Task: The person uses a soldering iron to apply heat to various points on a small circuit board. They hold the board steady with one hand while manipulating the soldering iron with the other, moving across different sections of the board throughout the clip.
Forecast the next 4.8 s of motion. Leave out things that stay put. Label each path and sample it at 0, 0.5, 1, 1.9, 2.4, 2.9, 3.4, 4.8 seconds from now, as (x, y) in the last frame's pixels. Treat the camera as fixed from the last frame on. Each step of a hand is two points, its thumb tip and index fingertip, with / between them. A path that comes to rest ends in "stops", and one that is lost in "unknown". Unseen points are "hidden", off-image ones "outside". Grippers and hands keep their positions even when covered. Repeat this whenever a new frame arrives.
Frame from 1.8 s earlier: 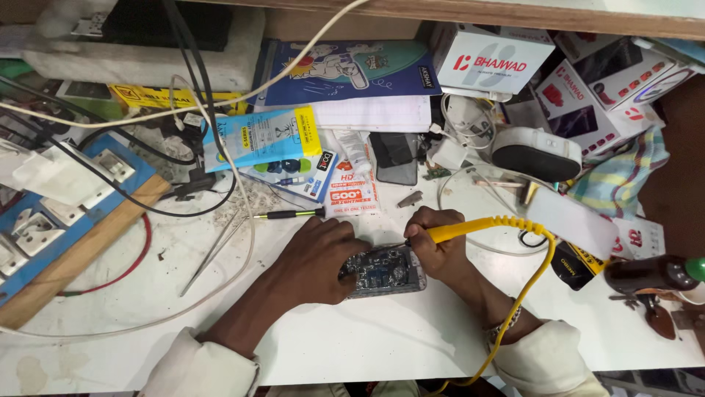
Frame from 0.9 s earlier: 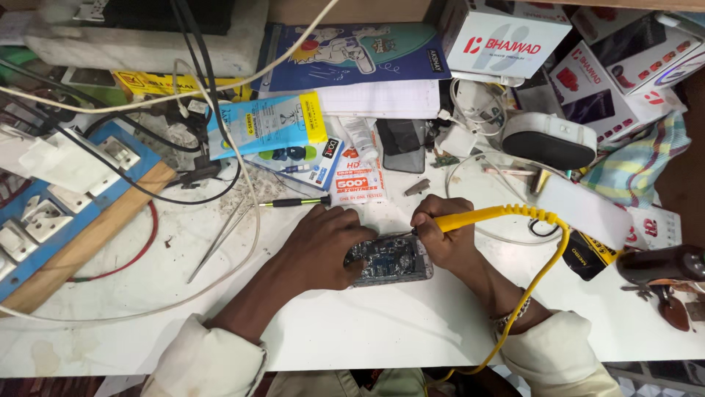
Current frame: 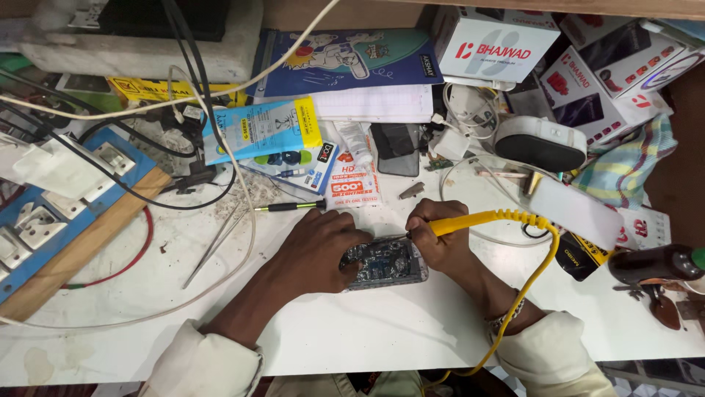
yellow soldering iron: (451, 225) (451, 225) (451, 224) (452, 223) (451, 223) (451, 225) (468, 209) (534, 190)
left hand: (351, 272)/(366, 244) (360, 278)/(367, 246) (361, 288)/(369, 247) (361, 282)/(369, 245) (362, 297)/(375, 238) (358, 290)/(368, 251) (354, 281)/(363, 250) (342, 267)/(362, 228)
right hand: (414, 220)/(415, 231) (415, 220)/(416, 230) (417, 221)/(416, 230) (416, 220)/(416, 230) (414, 221)/(416, 230) (415, 222)/(416, 231) (436, 213)/(422, 220) (556, 171)/(528, 188)

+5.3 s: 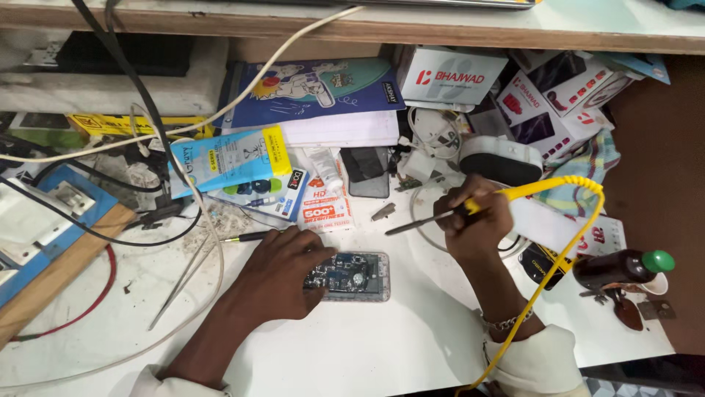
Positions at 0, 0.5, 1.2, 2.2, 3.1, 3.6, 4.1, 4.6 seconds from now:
yellow soldering iron: (475, 205) (451, 220) (449, 220) (470, 202) (427, 221) (428, 223) (433, 223) (453, 213)
right hand: (483, 190)/(465, 203) (433, 221)/(420, 230) (434, 221)/(421, 230) (467, 193)/(452, 207) (404, 224)/(397, 235) (405, 226)/(398, 236) (409, 227)/(404, 237) (460, 199)/(444, 215)

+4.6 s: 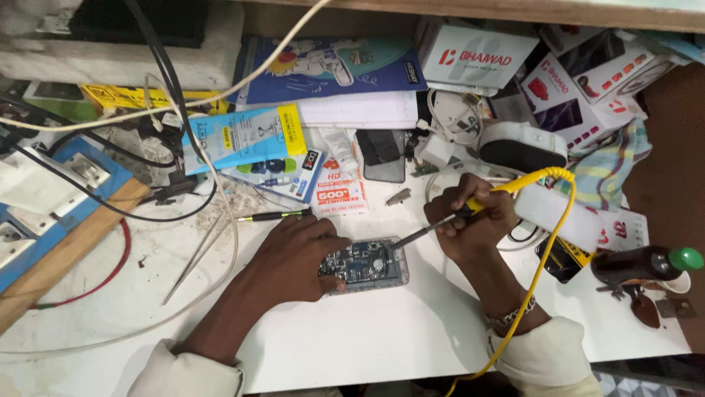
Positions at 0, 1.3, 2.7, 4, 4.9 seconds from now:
yellow soldering iron: (476, 205) (462, 209) (459, 208) (448, 210) (504, 196)
right hand: (484, 191)/(466, 206) (438, 213)/(428, 223) (433, 209)/(425, 223) (425, 213)/(418, 224) (519, 178)/(495, 198)

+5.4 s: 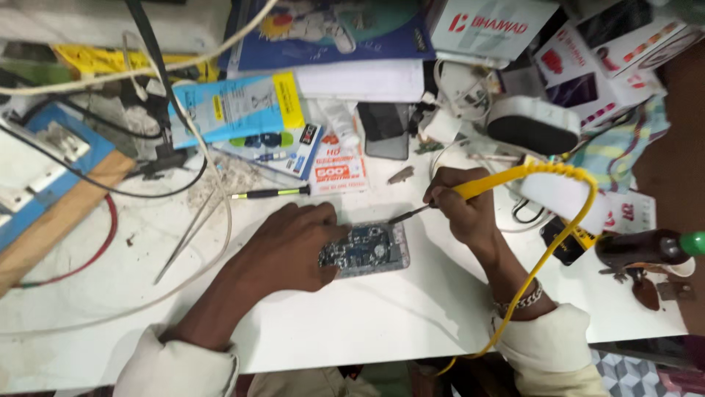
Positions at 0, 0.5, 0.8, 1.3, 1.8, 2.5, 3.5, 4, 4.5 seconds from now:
yellow soldering iron: (467, 190) (462, 192) (460, 194) (460, 181) (463, 167) (462, 171) (462, 179) (459, 185) (458, 185)
right hand: (439, 194)/(433, 205) (439, 198)/(429, 204) (436, 200)/(426, 205) (436, 184)/(426, 200) (442, 169)/(435, 185) (439, 176)/(431, 190) (438, 179)/(429, 194) (435, 183)/(426, 196) (434, 183)/(431, 198)

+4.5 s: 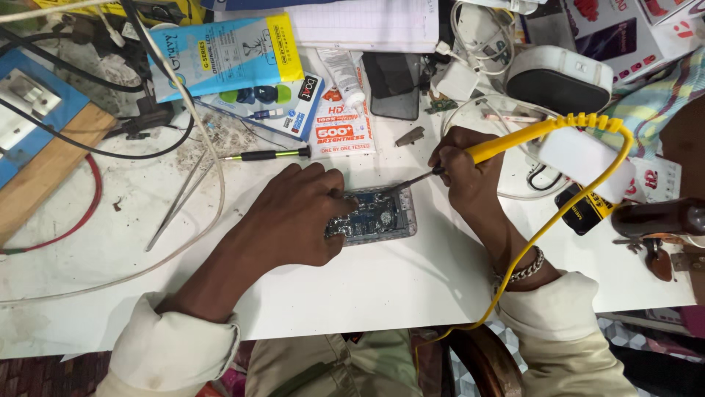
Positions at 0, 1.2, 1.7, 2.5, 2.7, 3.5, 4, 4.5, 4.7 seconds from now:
yellow soldering iron: (477, 153) (477, 166) stops
left hand: (333, 241)/(348, 213) (347, 260)/(346, 228) (359, 265)/(354, 219) (357, 242)/(353, 208) (363, 218)/(357, 198) (324, 197)/(332, 184) (327, 198)/(333, 188) (343, 236)/(347, 194) (346, 233)/(348, 195)
right hand: (450, 150)/(445, 167) (443, 167)/(437, 179) (453, 166)/(445, 178) (452, 166)/(443, 178) (450, 167)/(441, 177) (453, 161)/(447, 175) (448, 161)/(454, 182) (448, 160)/(451, 176) (448, 161)/(445, 178)

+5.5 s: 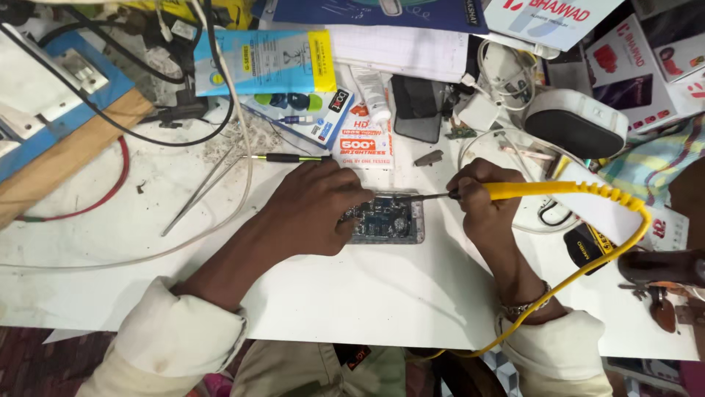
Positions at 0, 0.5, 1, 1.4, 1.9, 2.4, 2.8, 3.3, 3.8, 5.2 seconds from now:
left hand: (346, 225)/(364, 201) (335, 217)/(349, 190) (329, 210)/(341, 187) (334, 208)/(347, 191) (364, 199)/(369, 186) (344, 192)/(347, 200) (340, 195)/(337, 208) (335, 170)/(348, 125) (339, 177)/(344, 181) (341, 193)/(345, 202)

